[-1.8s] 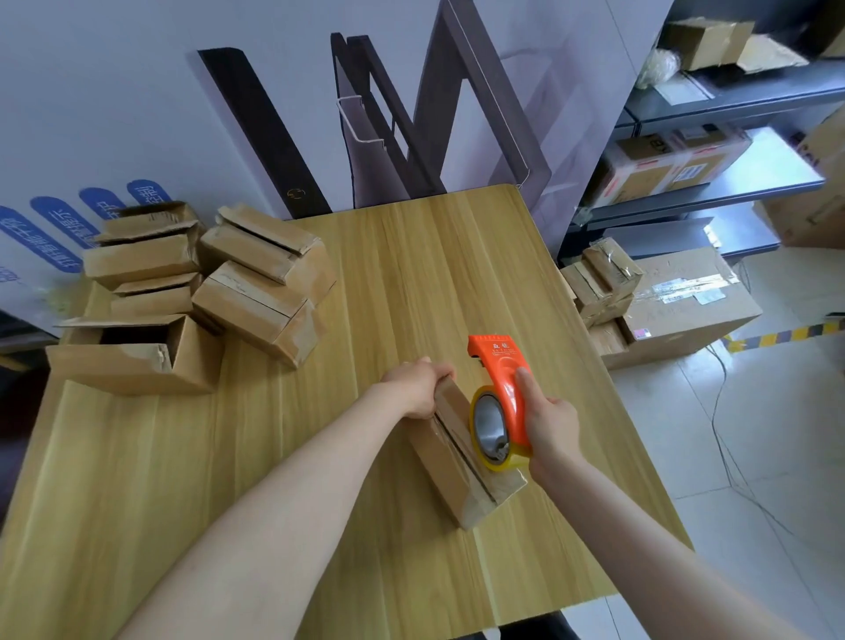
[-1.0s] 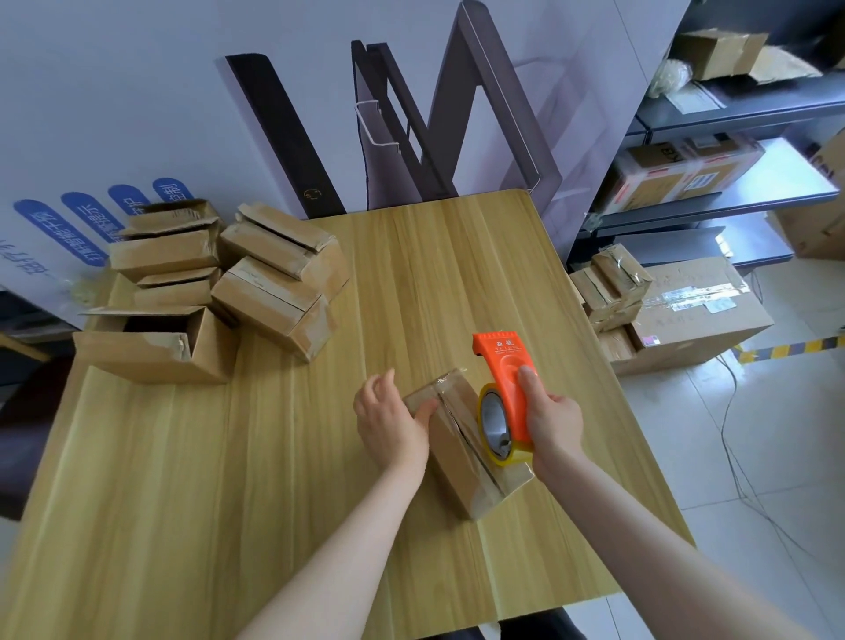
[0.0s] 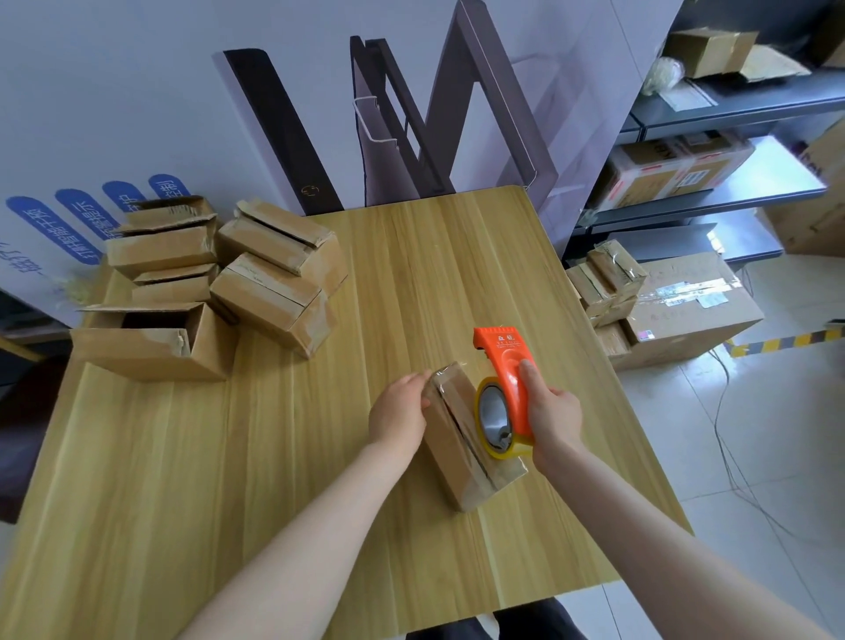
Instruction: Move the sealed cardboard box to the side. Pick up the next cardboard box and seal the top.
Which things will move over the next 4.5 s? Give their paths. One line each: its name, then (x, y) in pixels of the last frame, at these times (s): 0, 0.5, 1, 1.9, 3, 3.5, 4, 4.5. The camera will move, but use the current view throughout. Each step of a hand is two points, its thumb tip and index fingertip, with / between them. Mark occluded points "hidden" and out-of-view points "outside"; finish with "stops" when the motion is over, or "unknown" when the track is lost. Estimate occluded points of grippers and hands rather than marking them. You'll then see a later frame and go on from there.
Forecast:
orange tape dispenser: (506, 388) (495, 388) (492, 391) (515, 360) (467, 227) (469, 236) (480, 231) (497, 308)
narrow taped cardboard box: (465, 442) (455, 452) (455, 455) (435, 368) (384, 220) stops
cardboard box with white label: (284, 247) (284, 247) (284, 247) (284, 247) (288, 236) (304, 243) (321, 194) (411, 435)
left hand: (408, 404)/(425, 364) (430, 389)/(460, 363) (431, 391)/(423, 389) (404, 349)/(374, 336) (303, 195)/(274, 176) (330, 221)/(263, 220) (345, 195)/(282, 155) (381, 468)/(425, 395)
right hand: (522, 360)/(516, 395) (510, 363)/(505, 402) (508, 363)/(500, 401) (536, 338)/(525, 375) (475, 205)/(474, 233) (475, 215)/(478, 239) (494, 207)/(492, 241) (516, 279)/(503, 319)

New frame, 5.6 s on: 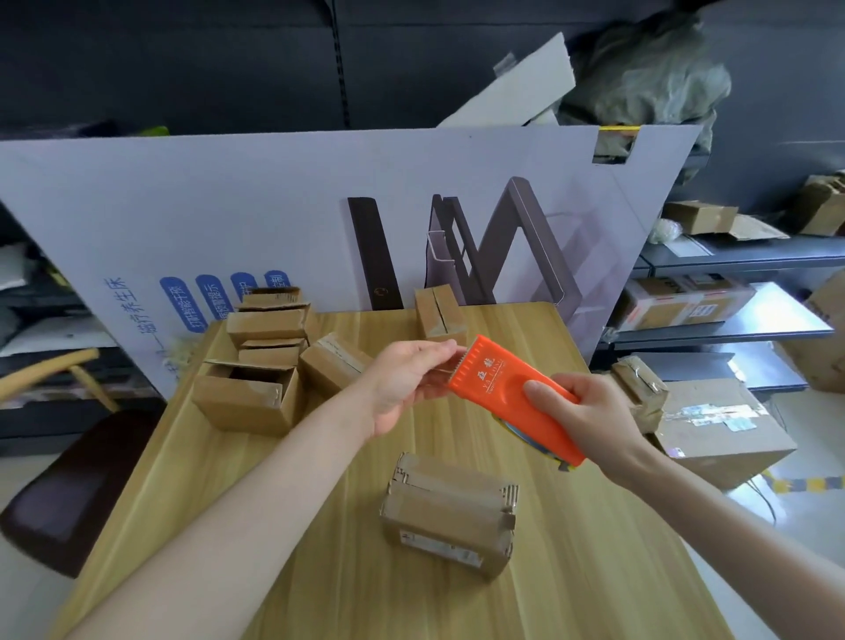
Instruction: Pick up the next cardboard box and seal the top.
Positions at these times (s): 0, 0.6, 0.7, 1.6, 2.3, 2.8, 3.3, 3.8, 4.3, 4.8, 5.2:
orange tape dispenser: (515, 399) (519, 374) (518, 372) (564, 496) (524, 502) (522, 502) (522, 505) (527, 512) (586, 541) (569, 528) (554, 492)
left hand: (455, 345)/(470, 357) (453, 329)/(472, 330) (431, 316)/(467, 333) (381, 440)/(385, 438) (380, 468)/(380, 470) (369, 488)/(347, 479) (436, 463)/(446, 436) (466, 461)/(457, 477) (467, 460)/(457, 478) (500, 500)/(476, 474) (448, 477)/(423, 478)
right hand: (522, 385)/(531, 410) (534, 351)/(524, 383) (521, 351)/(527, 383) (560, 477)/(592, 506) (515, 482)/(549, 496) (514, 485)/(548, 498) (516, 488)/(548, 503) (524, 499)/(559, 516) (587, 530)/(619, 549) (542, 497)/(576, 510) (555, 474)/(581, 509)

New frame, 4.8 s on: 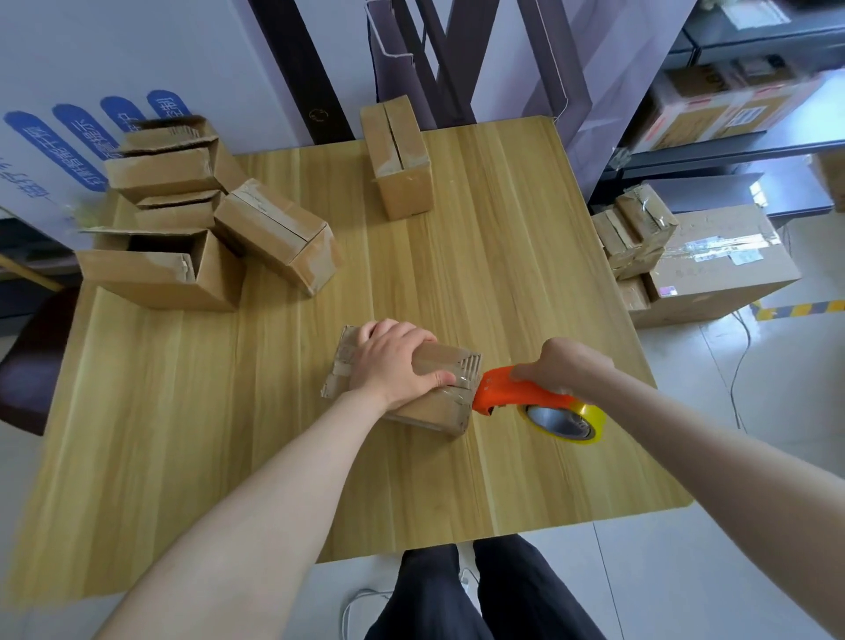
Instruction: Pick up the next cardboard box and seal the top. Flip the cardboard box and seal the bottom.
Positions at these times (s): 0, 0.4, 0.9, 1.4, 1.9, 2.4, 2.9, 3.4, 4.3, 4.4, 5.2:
orange tape dispenser: (535, 397) (520, 365) (500, 336) (475, 325) (505, 329) (528, 387) (523, 385) (498, 379) (467, 344) (467, 349) (461, 367)
cardboard box with white label: (407, 381) (385, 396) (390, 438) (390, 438) (390, 438) (390, 438) (390, 438) (396, 430) (416, 421) (417, 420) (432, 419)
left hand: (458, 374)/(435, 344) (399, 351)/(373, 352) (395, 285)/(429, 301) (400, 270)/(395, 288) (297, 244)/(297, 242) (365, 340)/(366, 345) (380, 340)/(377, 342) (356, 347)/(338, 338) (381, 360)/(383, 354) (381, 359)/(375, 351) (394, 351)/(414, 323)
right hand: (507, 366)/(546, 378) (523, 346)/(550, 381) (515, 324)/(527, 358) (494, 311)/(504, 349) (521, 317)/(543, 348) (531, 367)/(561, 388) (524, 366)/(558, 388) (502, 360)/(536, 375) (467, 325)/(494, 336) (463, 332)/(490, 346) (489, 336)/(479, 378)

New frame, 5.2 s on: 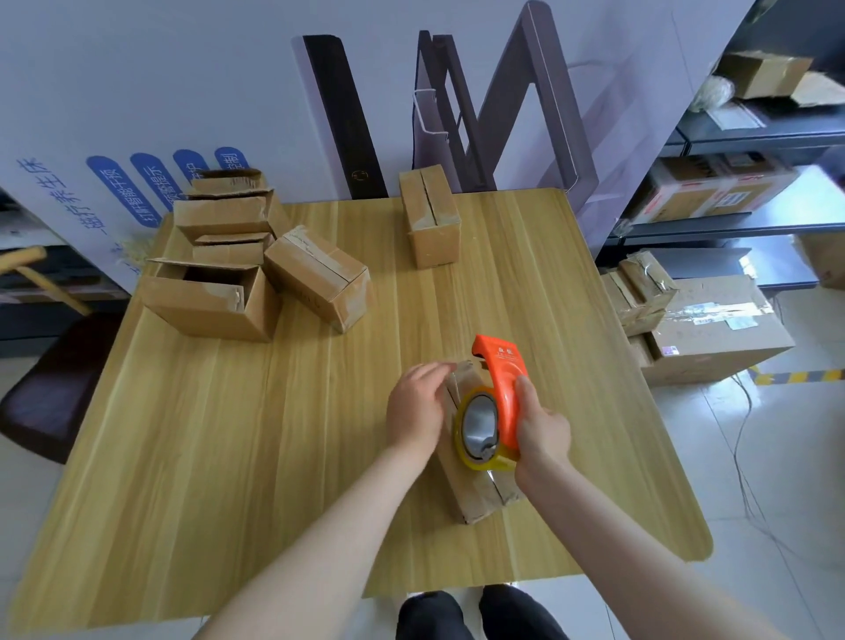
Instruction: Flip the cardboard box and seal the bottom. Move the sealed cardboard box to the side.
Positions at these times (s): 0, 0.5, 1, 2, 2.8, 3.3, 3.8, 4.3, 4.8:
orange tape dispenser: (495, 402) (511, 398) (515, 399) (506, 392) (543, 397) (525, 365) (502, 348) (546, 451) (532, 464)
cardboard box with white label: (469, 449) (473, 445) (471, 445) (471, 450) (410, 441) stops
left hand: (428, 386)/(449, 361) (451, 375)/(474, 364) (442, 373)/(436, 390) (416, 406)/(407, 405) (420, 390)/(405, 376) (460, 305)/(476, 317) (423, 301)/(444, 295) (418, 338)/(423, 339) (426, 353)/(434, 359)
right hand: (521, 375)/(512, 413) (536, 369)/(524, 411) (540, 371)/(535, 415) (533, 359)/(522, 401) (562, 379)/(557, 417) (542, 360)/(546, 390) (511, 339)/(538, 378) (558, 440)/(574, 474) (540, 452)/(552, 487)

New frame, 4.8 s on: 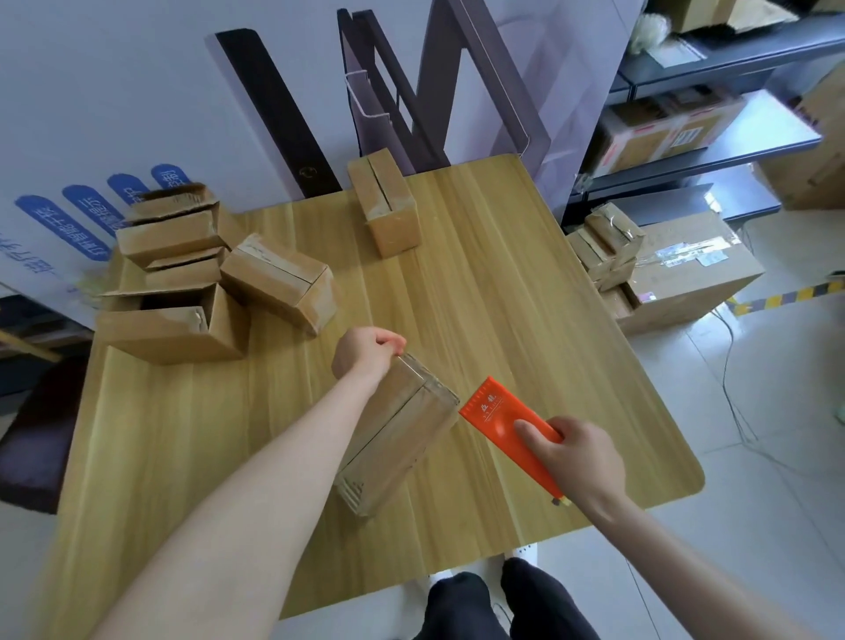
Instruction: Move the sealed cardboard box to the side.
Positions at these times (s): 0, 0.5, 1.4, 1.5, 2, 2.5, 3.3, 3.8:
orange tape dispenser: (515, 433) (500, 426) (490, 357) (487, 354) (505, 352) stops
cardboard box with white label: (396, 433) (399, 431) (468, 423) stops
left hand: (397, 342)/(406, 347) (391, 338)/(376, 321) (414, 369)/(408, 385) (414, 372)/(388, 363) (444, 359)/(448, 335) (457, 356)/(448, 326) (407, 378)/(380, 392) (409, 373)/(410, 380)
right hand: (521, 419)/(538, 452) (508, 415)/(526, 444) (504, 332)/(506, 373) (500, 334)/(498, 375) (523, 327)/(516, 365) (527, 326)/(519, 365) (522, 324)/(518, 363) (517, 324)/(514, 362)

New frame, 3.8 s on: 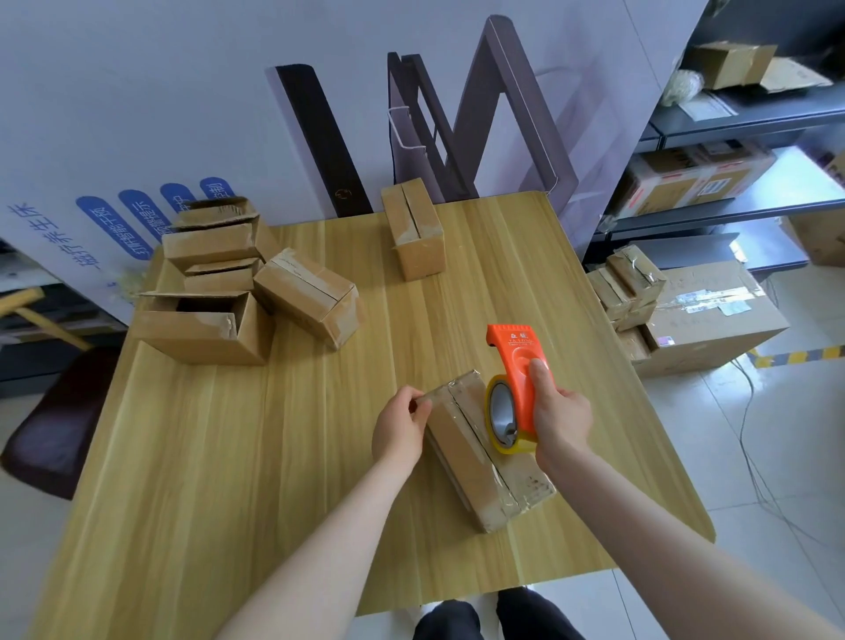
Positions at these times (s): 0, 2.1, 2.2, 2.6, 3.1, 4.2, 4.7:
orange tape dispenser: (516, 387) (540, 263) (522, 255) (442, 176) (460, 174) (492, 163) (497, 165)
narrow taped cardboard box: (413, 228) (413, 228) (413, 228) (421, 229) (436, 226) (466, 209) (471, 199)
cardboard box with white label: (481, 451) hidden (363, 244) (372, 240) (385, 208) (421, 191) (422, 194)
right hand: (535, 360)/(528, 397) (553, 240)/(548, 272) (533, 233)/(529, 265) (449, 156)/(452, 181) (465, 154)/(474, 176) (493, 146)/(505, 171) (500, 149)/(516, 172)

